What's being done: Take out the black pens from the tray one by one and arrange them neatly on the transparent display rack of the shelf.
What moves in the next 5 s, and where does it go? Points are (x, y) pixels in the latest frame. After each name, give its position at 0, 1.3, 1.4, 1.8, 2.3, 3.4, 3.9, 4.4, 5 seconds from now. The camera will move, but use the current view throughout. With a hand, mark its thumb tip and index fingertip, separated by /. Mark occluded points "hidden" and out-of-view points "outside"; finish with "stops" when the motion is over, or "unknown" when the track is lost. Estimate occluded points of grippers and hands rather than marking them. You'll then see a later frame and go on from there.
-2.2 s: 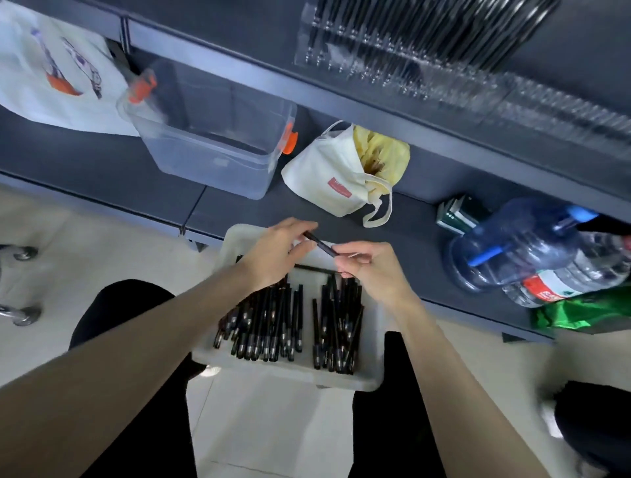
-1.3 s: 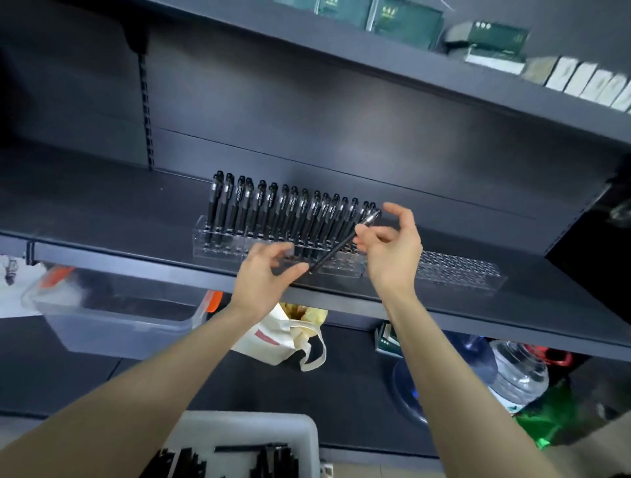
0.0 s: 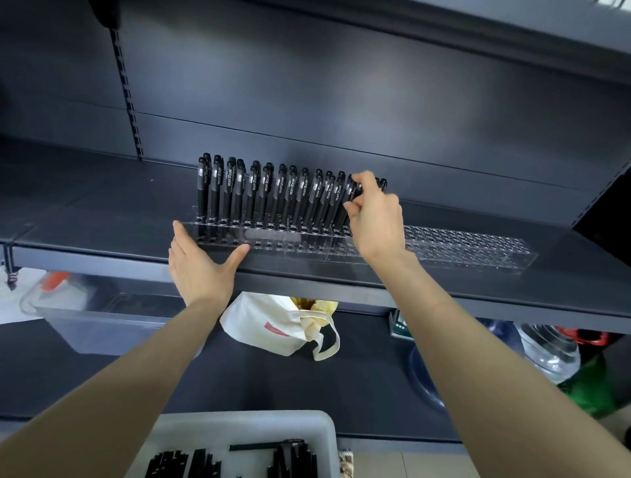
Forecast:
black pen: hidden hidden hidden outside (257, 415) (369, 194) (359, 202) (359, 211) hidden
left hand: (245, 241)/(174, 219) outside outside outside (211, 419)/(220, 393) (255, 230)/(165, 212) (252, 233)/(178, 218) (243, 241)/(168, 222) outside
right hand: (354, 199)/(354, 176) outside outside outside (270, 429)/(271, 408) (378, 177)/(389, 159) (372, 190)/(367, 172) (372, 200)/(370, 178) (269, 456)/(276, 432)

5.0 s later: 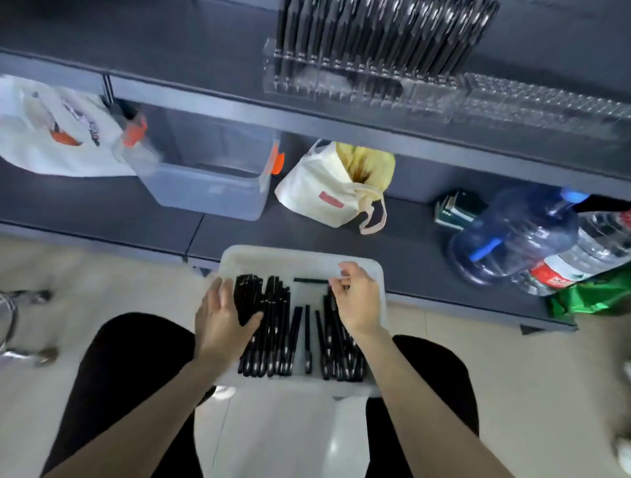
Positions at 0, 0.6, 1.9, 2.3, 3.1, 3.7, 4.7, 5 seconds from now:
black pen: hidden hidden (341, 217) (419, 115) (495, 21) (464, 47) hidden hidden
left hand: (258, 311)/(225, 278) (249, 347)/(203, 324) (323, 205)/(325, 206) (368, 132)/(370, 140) (337, 76)/(253, 39) (332, 75)/(253, 48) (251, 332)/(213, 308) (249, 326)/(210, 305)
right hand: (334, 277)/(339, 264) (287, 342)/(303, 326) (355, 233)/(355, 229) (457, 100)/(463, 85) outside (491, 18)/outside (290, 328)/(306, 312) (272, 338)/(289, 325)

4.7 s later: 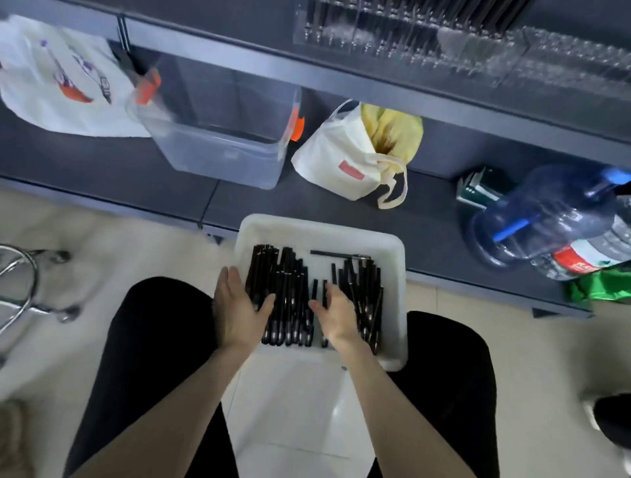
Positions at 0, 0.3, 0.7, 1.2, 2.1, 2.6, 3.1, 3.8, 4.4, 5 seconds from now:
black pen: hidden hidden (305, 303) (324, 242) outside outside outside outside hidden hidden
left hand: (270, 301)/(232, 276) (268, 295)/(229, 272) (267, 293)/(228, 271) (311, 240)/(307, 217) (385, 33)/outside (365, 32)/outside (362, 34)/outside (326, 118)/(285, 74) (250, 294)/(224, 276) (251, 295)/(225, 275)
right hand: (309, 299)/(324, 284) (290, 307)/(305, 296) (292, 309)/(299, 312) (343, 253)/(336, 245) outside outside outside (464, 70)/(481, 41) (293, 299)/(304, 292) (293, 310)/(297, 314)

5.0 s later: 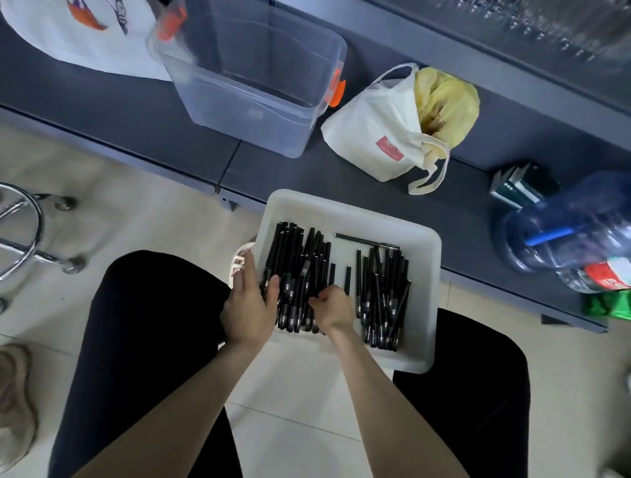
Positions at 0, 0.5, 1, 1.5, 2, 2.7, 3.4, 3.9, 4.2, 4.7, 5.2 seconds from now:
black pen: (329, 287) (342, 224) (492, 5) outside outside outside hidden hidden hidden hidden hidden
black pen: hidden (346, 286) (346, 286) (346, 286) (346, 286) (346, 286) (346, 286) (346, 286) (346, 286) (329, 292) (340, 221)
left hand: (275, 277)/(248, 253) (325, 213)/(325, 189) (418, 59)/(424, 62) outside outside outside (377, 39)/outside (300, 281)/(274, 244) (291, 295)/(255, 257) (294, 291)/(256, 257) (323, 214)/(322, 194)
right hand: (315, 296)/(317, 300) (365, 229)/(357, 223) outside outside outside outside outside (361, 265)/(368, 253) (324, 299)/(347, 285) (329, 305)/(323, 299) (367, 233)/(356, 226)

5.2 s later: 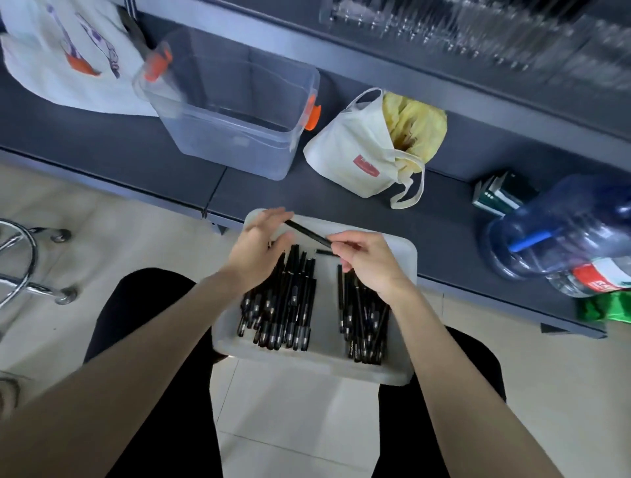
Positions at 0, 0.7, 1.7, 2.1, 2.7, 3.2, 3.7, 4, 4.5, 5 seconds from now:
black pen: (314, 236) outside outside outside hidden hidden hidden hidden hidden hidden
black pen: hidden hidden hidden hidden hidden (310, 298) (309, 289) (314, 248) (398, 52) outside
left hand: (291, 229)/(292, 210) (346, 14)/outside outside (342, 17)/outside (271, 260)/(253, 232) (260, 307)/(234, 276) (263, 300)/(236, 272) (293, 237)/(297, 212) (336, 98)/(334, 97) (349, 9)/outside
right hand: (336, 245)/(326, 239) outside outside outside (331, 251)/(338, 240) (293, 308)/(311, 303) (307, 294)/(304, 298) (330, 261)/(316, 256) (433, 21)/(469, 3) outside

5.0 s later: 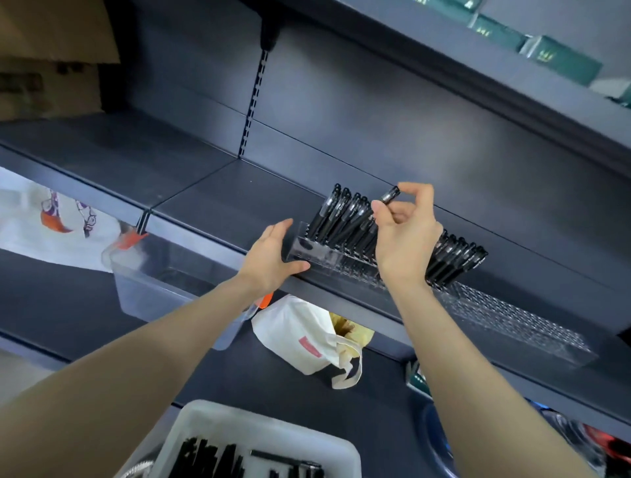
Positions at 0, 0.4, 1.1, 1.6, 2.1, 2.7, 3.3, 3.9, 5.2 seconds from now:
black pen: (364, 216) (348, 223) hidden hidden hidden hidden hidden hidden hidden
black pen: hidden hidden hidden hidden hidden outside (318, 356) (378, 223) hidden
left hand: (309, 260)/(290, 215) (309, 251)/(297, 212) (301, 267)/(284, 229) outside/(178, 433) outside outside (274, 373)/(271, 383) (314, 257)/(290, 212) (250, 364)/(237, 329)
right hand: (378, 198)/(397, 186) (359, 207)/(366, 194) (362, 229)/(369, 213) (274, 456)/(277, 442) outside outside (336, 354)/(356, 341) (390, 204)/(405, 193) (336, 313)/(337, 300)

